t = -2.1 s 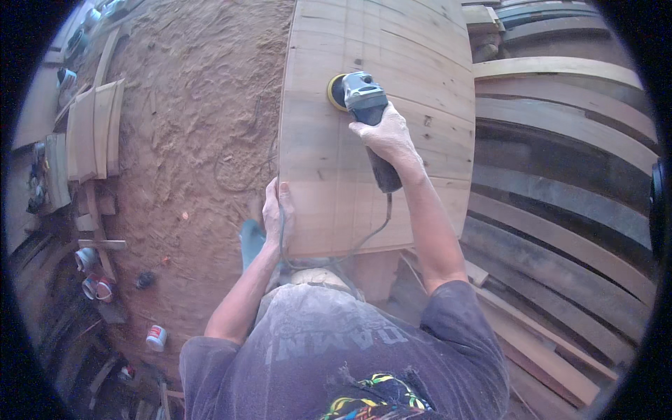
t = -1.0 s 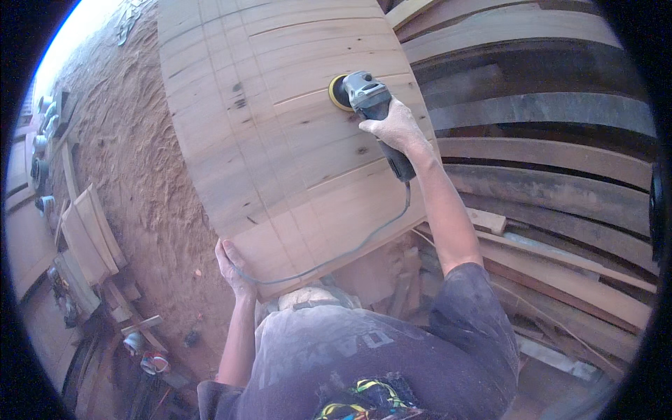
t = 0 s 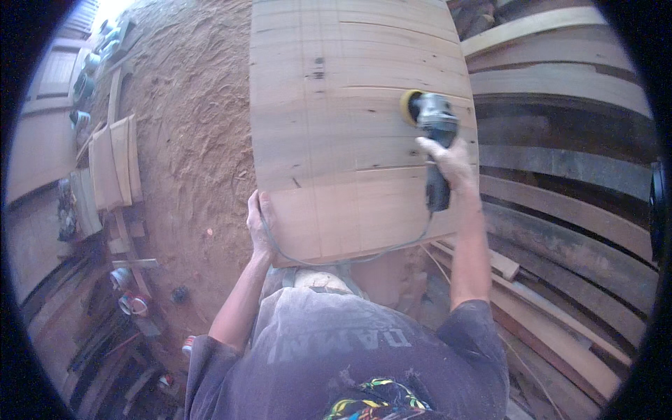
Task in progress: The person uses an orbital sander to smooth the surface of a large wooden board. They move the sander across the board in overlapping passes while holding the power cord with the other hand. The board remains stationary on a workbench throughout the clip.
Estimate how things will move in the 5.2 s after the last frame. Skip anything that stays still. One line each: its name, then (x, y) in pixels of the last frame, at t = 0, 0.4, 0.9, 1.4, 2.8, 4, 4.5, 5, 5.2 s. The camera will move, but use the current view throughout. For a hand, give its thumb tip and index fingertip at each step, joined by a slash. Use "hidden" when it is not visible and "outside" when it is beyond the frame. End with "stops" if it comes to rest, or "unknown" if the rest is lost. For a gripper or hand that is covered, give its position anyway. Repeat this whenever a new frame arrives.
grey electric sander with yellow disc: (438, 126) (295, 126) (402, 128) (459, 143) (385, 142) (341, 161) (373, 164) (459, 169) (481, 172)
grey power cord: (341, 261) (311, 271) (334, 263) (364, 256) (315, 272) (300, 265) (294, 264) (360, 268) (365, 259)
left hand: (263, 196)/(262, 191) (263, 202)/(260, 193) (256, 204)/(245, 190) (294, 209)/(282, 189) (282, 248)/(259, 219) (287, 241)/(263, 215) (283, 244)/(264, 221) (272, 248)/(254, 224) (274, 247)/(257, 223)
right hand: (420, 141)/(427, 136) (294, 153)/(314, 127) (393, 148)/(408, 129) (448, 156)/(458, 147) (382, 165)/(397, 145) (335, 188)/(354, 162) (370, 187)/(386, 165) (447, 184)/(458, 172) (466, 182)/(473, 180)

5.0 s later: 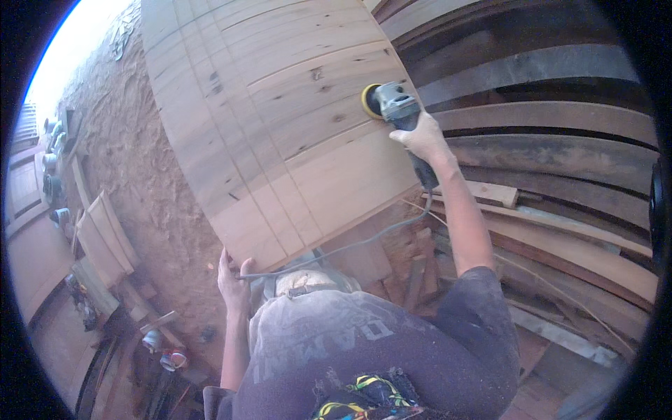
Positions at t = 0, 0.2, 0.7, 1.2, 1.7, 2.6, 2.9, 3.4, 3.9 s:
grey electric sander with yellow disc: (402, 113) (430, 107) (301, 163) (307, 164) (404, 131) (248, 212) (283, 196) (373, 159) (440, 129)
grey power cord: (341, 250) (344, 239) (283, 270) (284, 271) (341, 259) (285, 275) (299, 279) (342, 272) (355, 246)
left hand: (249, 262)/(226, 245) (251, 260)/(229, 244) (257, 252)/(240, 239) (257, 254)/(239, 242) (248, 260)/(234, 248) (266, 258)/(243, 241) (264, 260)/(241, 242) (254, 265)/(232, 246) (249, 267)/(231, 249)
right hand: (395, 133)/(404, 116) (417, 124)/(426, 118) (299, 191)/(309, 158) (313, 185)/(323, 156) (398, 152)/(408, 131) (264, 235)/(269, 206) (294, 219)/(300, 190) (373, 181)/(384, 158) (429, 146)/(437, 138)

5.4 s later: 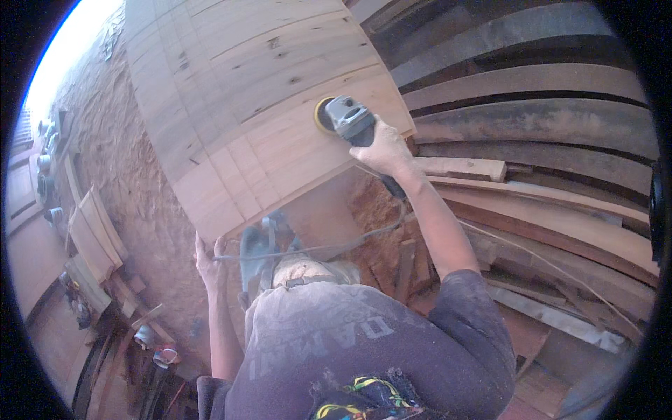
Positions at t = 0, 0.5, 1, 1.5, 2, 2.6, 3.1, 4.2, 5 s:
grey electric sander with yellow disc: (356, 125) (411, 108) (303, 160) (292, 166) (357, 127) (418, 121) (223, 220) (404, 135) (242, 229)
grey power cord: (320, 248) (333, 227) (275, 265) (264, 259) (329, 258) (328, 250) (272, 286) (341, 255) (278, 283)
left hand: (218, 238)/(200, 225) (215, 241)/(194, 229) (235, 249)/(211, 239) (246, 243)/(218, 225) (245, 253)/(219, 227) (236, 251)/(211, 232) (222, 274)/(201, 259) (250, 255)/(223, 233) (220, 275)/(201, 258)
right hand: (356, 147)/(367, 125) (400, 126)/(409, 116) (301, 187)/(308, 155) (289, 187)/(297, 159) (354, 151)/(369, 129) (402, 132)/(406, 127) (237, 242)/(241, 210) (396, 155)/(407, 136) (253, 250)/(260, 221)

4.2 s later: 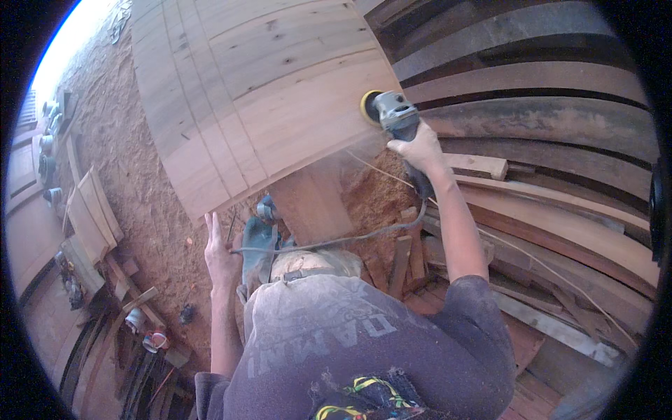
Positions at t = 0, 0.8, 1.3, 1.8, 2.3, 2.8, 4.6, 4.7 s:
grey electric sander with yellow disc: (401, 122) (230, 206) (343, 155) (422, 125) (388, 165) (290, 132) (205, 56) (215, 50)
grey power cord: (331, 241) (264, 266) (317, 254) (330, 233) (222, 247) (149, 236) (148, 137) (154, 133)
left hand: (238, 236)/(212, 211) (207, 254)/(189, 236) (234, 227)/(212, 201) (231, 219)/(206, 196) (129, 222)/(123, 211) (71, 223)/(71, 214) (123, 83)/(127, 71) (127, 82)/(131, 69)
right hand: (392, 142)/(404, 124) (239, 229)/(248, 199) (342, 180)/(355, 154) (410, 145)/(418, 136) (383, 157)/(383, 159) (282, 116)/(288, 117) (199, 70)/(218, 56) (211, 62)/(230, 49)

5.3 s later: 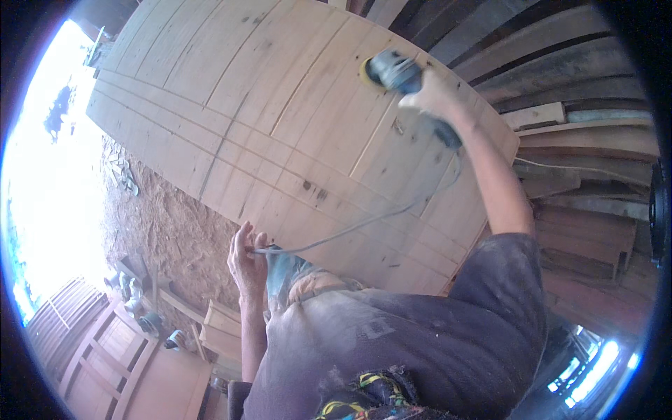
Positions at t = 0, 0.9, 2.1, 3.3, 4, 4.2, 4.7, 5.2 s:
grey electric sander with yellow disc: (402, 77) (419, 75) (343, 127) (399, 29) (390, 84) (420, 60) (374, 115) (300, 139)
grey power cord: (362, 223) (356, 215) (344, 242) (356, 178) (344, 214) (347, 200) (340, 231) (300, 262)
left hand: (263, 234)/(249, 222) (255, 220)/(235, 201) (254, 219)/(236, 200) (253, 222)/(238, 202) (245, 221)/(230, 199) (245, 214)/(230, 191) (246, 217)/(230, 195) (225, 217)/(221, 199)
right hand: (405, 106)/(411, 95) (418, 104)/(426, 97) (354, 146)/(356, 122) (395, 55)/(402, 48) (401, 104)/(406, 89) (414, 87)/(422, 75) (388, 136)/(393, 118) (316, 158)/(323, 136)

